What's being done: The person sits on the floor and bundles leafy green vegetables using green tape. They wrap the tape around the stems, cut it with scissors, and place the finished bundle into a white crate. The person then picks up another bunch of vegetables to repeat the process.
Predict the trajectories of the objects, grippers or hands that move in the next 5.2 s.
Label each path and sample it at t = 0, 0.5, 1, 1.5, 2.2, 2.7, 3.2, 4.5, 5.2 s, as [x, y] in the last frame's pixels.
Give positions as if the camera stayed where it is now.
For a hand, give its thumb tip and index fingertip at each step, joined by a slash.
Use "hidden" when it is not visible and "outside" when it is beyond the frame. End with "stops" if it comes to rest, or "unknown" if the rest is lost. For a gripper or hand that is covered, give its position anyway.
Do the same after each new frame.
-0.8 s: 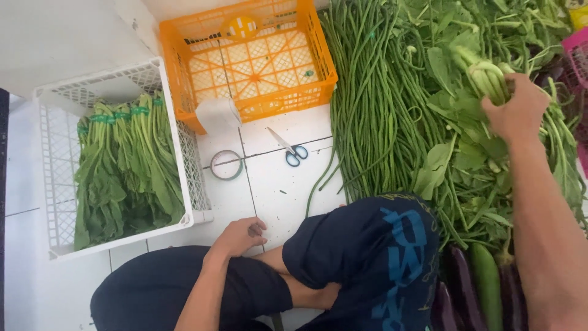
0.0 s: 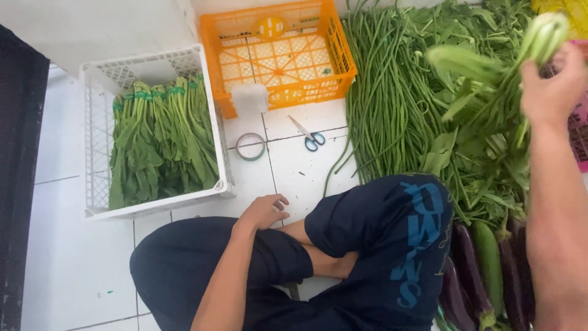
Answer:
leafy greens with thick pale base: [528, 64] [485, 71] [522, 54] [517, 42] [332, 126] [288, 176] [289, 175] [287, 176] [282, 180]
leafy greens with long thin stems: [470, 104] [467, 120] [467, 120] [467, 120] [467, 120] [467, 120] [472, 115] [525, 93] [460, 141]
leafy greens with curved stems and broad leaves: [470, 66] [447, 64] [462, 55] [460, 70] stops
left hand: [285, 217]/[286, 206] [285, 215]/[284, 206] [285, 214]/[283, 205] [286, 214]/[286, 205] [296, 189]/[279, 159] [280, 175]/[267, 164] [274, 179]/[270, 164] [273, 178]/[267, 166] [266, 181]/[260, 170]
right hand: [532, 63]/[551, 43] [477, 79]/[494, 66] [538, 34]/[533, 38] [564, 10]/[555, 2] [326, 124]/[330, 113] [386, 112]/[386, 95] [456, 106]/[461, 103] [512, 82]/[516, 75] [456, 98]/[487, 67]

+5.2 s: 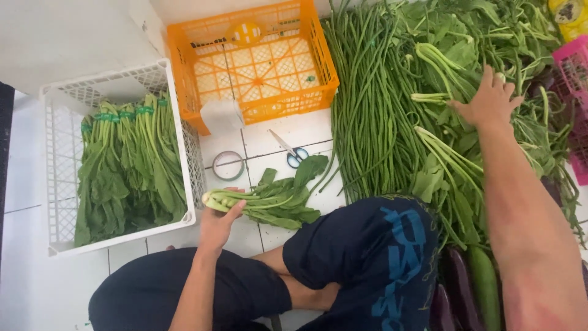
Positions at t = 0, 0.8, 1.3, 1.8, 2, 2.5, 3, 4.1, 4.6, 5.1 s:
leafy greens with curved stems and broad leaves: [450, 75] [555, 63] [505, 56] [433, 44] [408, 74] stops
small leafy greens with pale stalks: [435, 98] [435, 98] [435, 98] [435, 98] [435, 98] [480, 99] [542, 82] [486, 82] stops
right hand: [455, 103]/[490, 68] outside/[586, 39] outside [464, 7]/outside [425, 80]/[433, 73] [486, 115]/[499, 105] [540, 96]/[544, 90] [455, 128]/[477, 113] [472, 122]/[491, 103] [479, 121]/[498, 115]

